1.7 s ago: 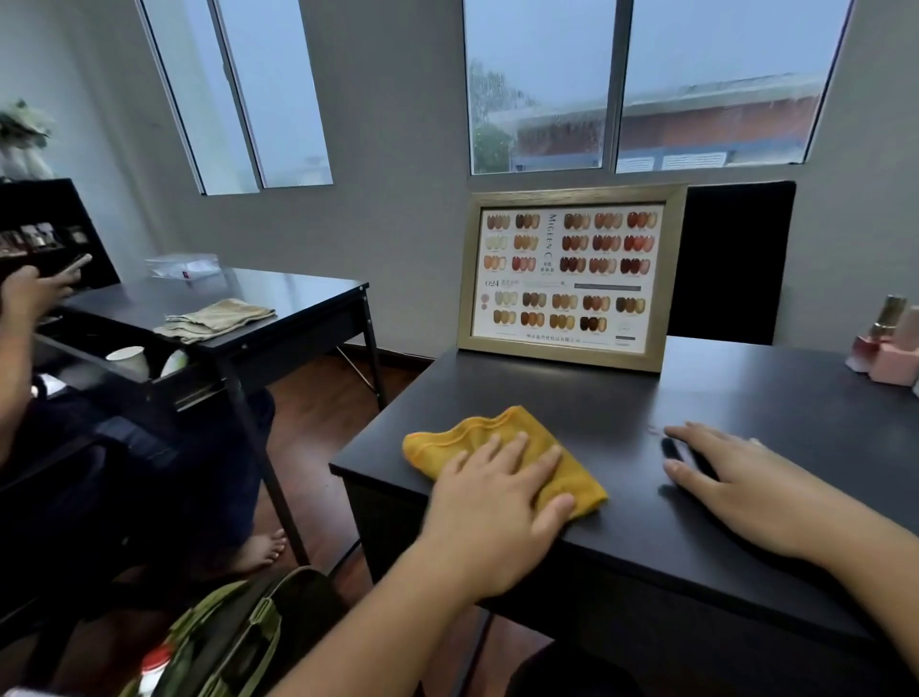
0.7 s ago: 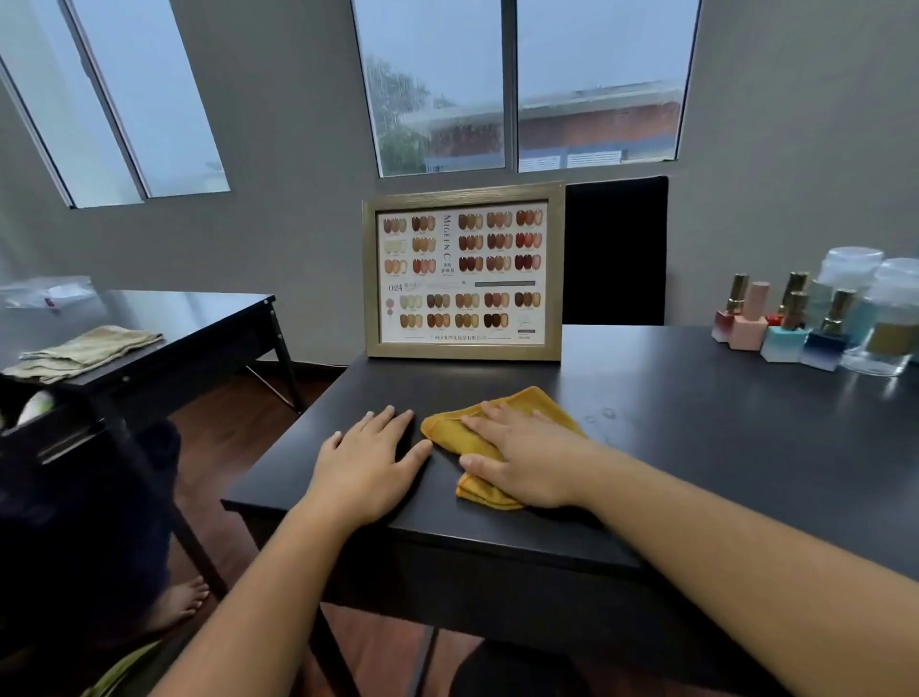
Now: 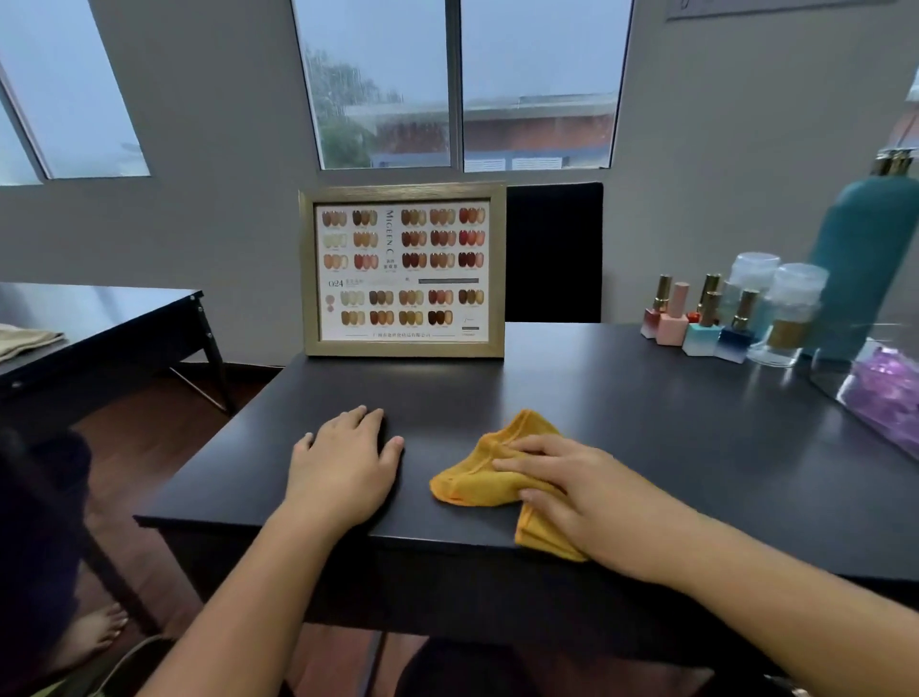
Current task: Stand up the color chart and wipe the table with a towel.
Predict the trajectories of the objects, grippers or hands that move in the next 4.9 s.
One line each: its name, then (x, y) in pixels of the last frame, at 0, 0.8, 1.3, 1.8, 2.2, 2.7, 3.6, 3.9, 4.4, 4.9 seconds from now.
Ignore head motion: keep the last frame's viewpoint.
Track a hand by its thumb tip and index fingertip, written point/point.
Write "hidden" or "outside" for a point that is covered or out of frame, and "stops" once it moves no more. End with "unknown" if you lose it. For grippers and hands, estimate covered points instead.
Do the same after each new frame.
yellow towel: (510, 477) (659, 452) (598, 478) (577, 409) (660, 423) (645, 479) (497, 328) (308, 409) (299, 454) (315, 440)
left hand: (397, 428)/(381, 398) (402, 426)/(389, 394) (469, 428)/(454, 394) (469, 427)/(455, 393) (470, 426)/(455, 392) (604, 397)/(599, 353) (434, 293)/(444, 278) (253, 327)/(275, 327) (273, 404)/(263, 374) (292, 430)/(286, 391)
right hand: (511, 483)/(480, 449) (656, 464)/(620, 423) (595, 494)/(555, 452) (556, 417)/(533, 392) (647, 426)/(627, 393) (706, 411)/(693, 417) (533, 279)/(542, 287) (356, 330)/(363, 340) (341, 400)/(354, 366) (334, 440)/(361, 392)

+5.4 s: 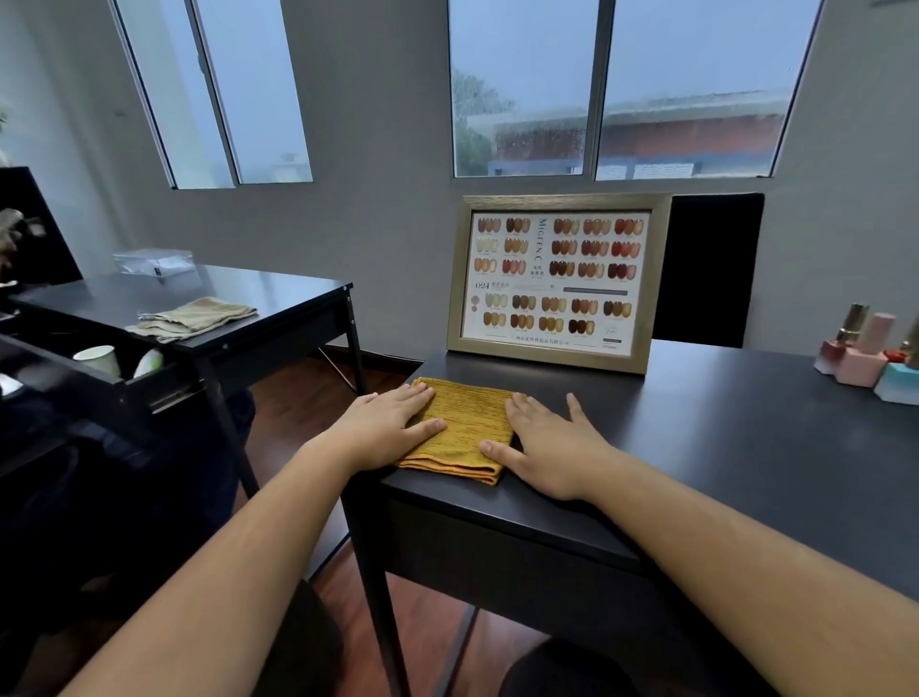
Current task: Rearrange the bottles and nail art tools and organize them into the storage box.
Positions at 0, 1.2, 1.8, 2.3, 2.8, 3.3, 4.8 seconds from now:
dusty rose nail polish bottle: (834, 352) (834, 352) (834, 352) hidden hidden hidden (878, 338)
left hand: (443, 419)/(433, 382) outside outside outside outside outside (868, 317)/(875, 309)
right hand: (481, 439)/(506, 392) outside outside outside outside outside outside

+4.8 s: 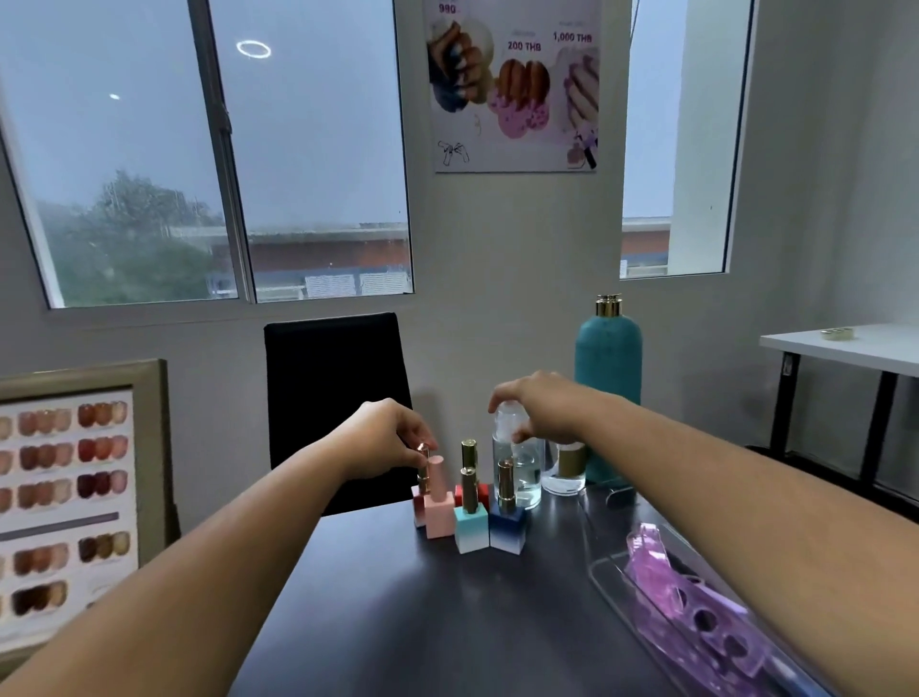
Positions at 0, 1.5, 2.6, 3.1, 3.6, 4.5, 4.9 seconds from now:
clear pump bottle: (515, 460) (549, 454) stops
navy nail polish bottle: (507, 523) (625, 485) (651, 471) hidden hidden (648, 477) (648, 477)
light blue nail polish bottle: (471, 523) (577, 496) (621, 482) stops
pink nail polish bottle: (439, 509) (439, 509) (439, 509) (439, 509) (452, 512) (560, 491) (561, 486)
red nail polish bottle: (471, 490) (471, 490) (471, 490) (471, 490) (490, 503) (586, 483) (587, 482)
dusty rose nail polish bottle: (421, 500) (446, 488) stops
left hand: (428, 461)/(435, 447) (588, 451)/(578, 440) (611, 429)/(610, 403) (433, 484)/(437, 444) (460, 471)/(454, 462) (566, 448)/(561, 440) (493, 418)/(480, 388)
right hand: (506, 437)/(485, 404) (615, 446)/(609, 436) (637, 419)/(627, 405) (469, 448)/(458, 426) (491, 455)/(485, 444) (588, 435)/(574, 427) (611, 422)/(600, 406)

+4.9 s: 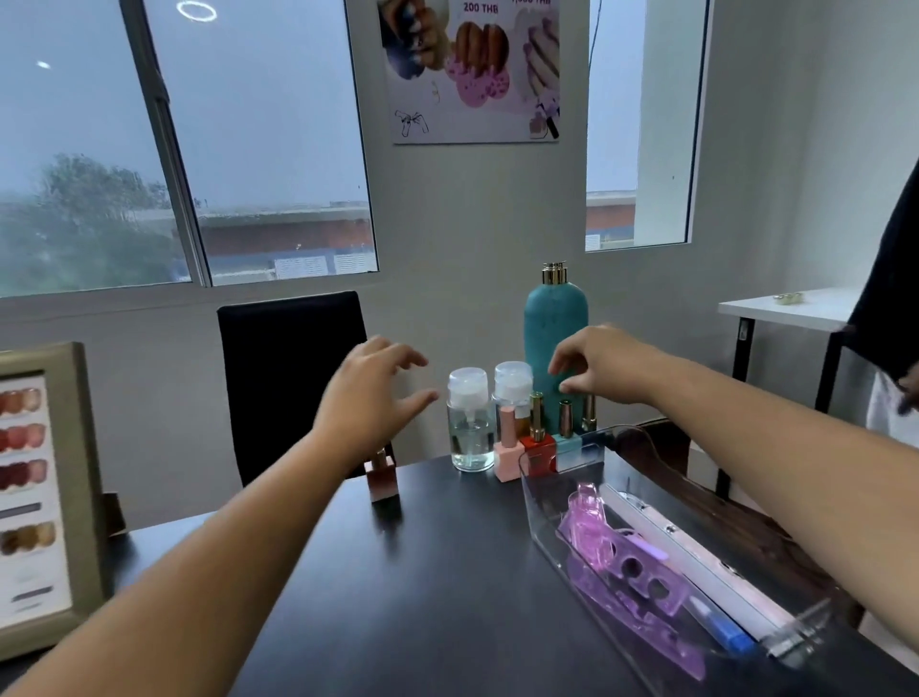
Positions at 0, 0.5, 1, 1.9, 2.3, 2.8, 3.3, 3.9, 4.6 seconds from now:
dusty rose nail polish bottle: (382, 479) (390, 476) (475, 464) (493, 457) (492, 455) (500, 451) (519, 433) stops
purple toe separator: (643, 572) (643, 572) (643, 572) (643, 572) (643, 572) (643, 572) (643, 572) (649, 578) (662, 507)
left hand: (437, 389)/(424, 360) (395, 484)/(385, 472) (478, 473)/(466, 459) (497, 468)/(476, 453) (498, 466)/(477, 453) (510, 459)/(477, 447) (503, 447)/(469, 442) (577, 492)/(609, 481) (569, 486)/(570, 472)
right hand: (556, 388)/(546, 373) (580, 393)/(566, 385) (587, 394)/(577, 393) (577, 444)/(598, 436) (566, 440)/(590, 428) (586, 430)/(599, 420) (594, 412)/(610, 405) (626, 557)/(627, 551) (669, 509)/(687, 516)

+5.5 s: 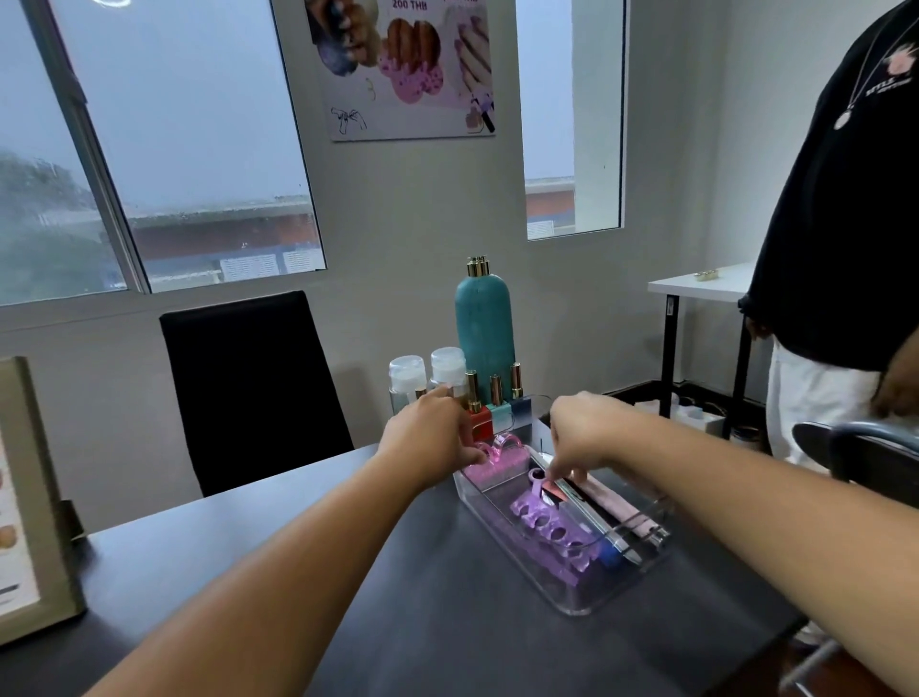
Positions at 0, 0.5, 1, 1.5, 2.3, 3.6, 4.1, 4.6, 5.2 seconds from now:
white nail file: (612, 503) (588, 482) (605, 486) (603, 484) (603, 485) (617, 516) (628, 519) stops
right hand: (542, 478)/(568, 472) (548, 444)/(571, 433) (573, 437)/(564, 431) (576, 433)/(566, 432) (572, 424)/(564, 432) (582, 486)/(557, 470) (592, 487)/(561, 464) (549, 487)/(584, 476) (537, 496)/(518, 491)

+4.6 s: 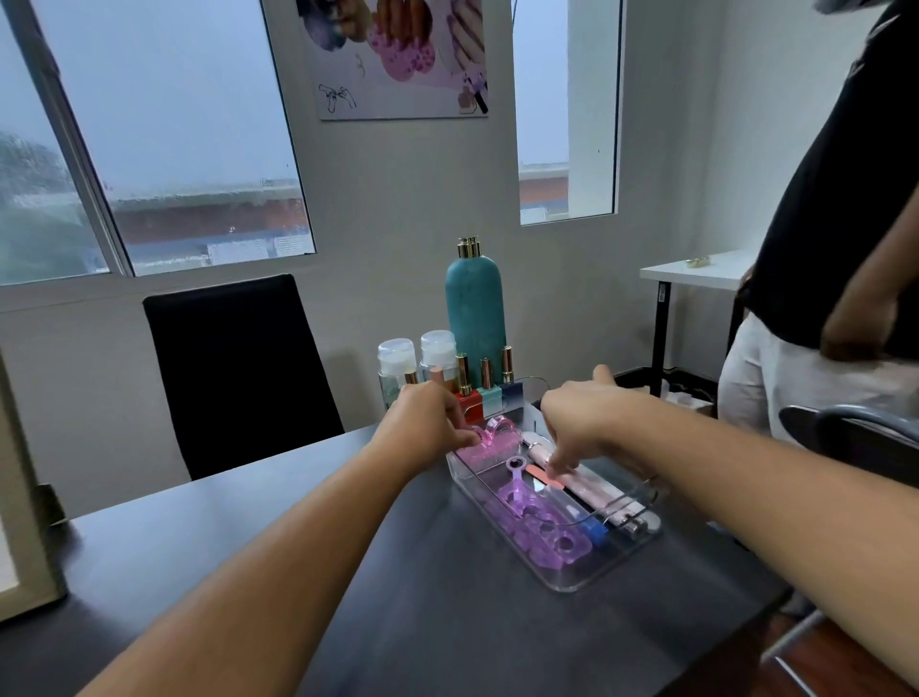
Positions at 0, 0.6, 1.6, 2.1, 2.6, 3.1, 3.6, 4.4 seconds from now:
purple toe separator: (523, 536) (523, 536) (523, 536) (523, 536) (523, 536) (495, 472) (484, 473) (496, 485)
pink nail brush: (490, 441) (481, 445) (477, 450) (487, 445) (480, 444) (468, 452) stops
small lilac-handled nail tool: (517, 480) (522, 475) (519, 482) (517, 453) (508, 485) (504, 436) (498, 430) (508, 465)
right hand: (539, 469)/(573, 457) (526, 478)/(508, 473) (528, 467)/(519, 471) (536, 455)/(529, 456) (522, 494)/(528, 485) (519, 444)/(518, 452) (492, 480)/(497, 467) (520, 504)/(502, 503)

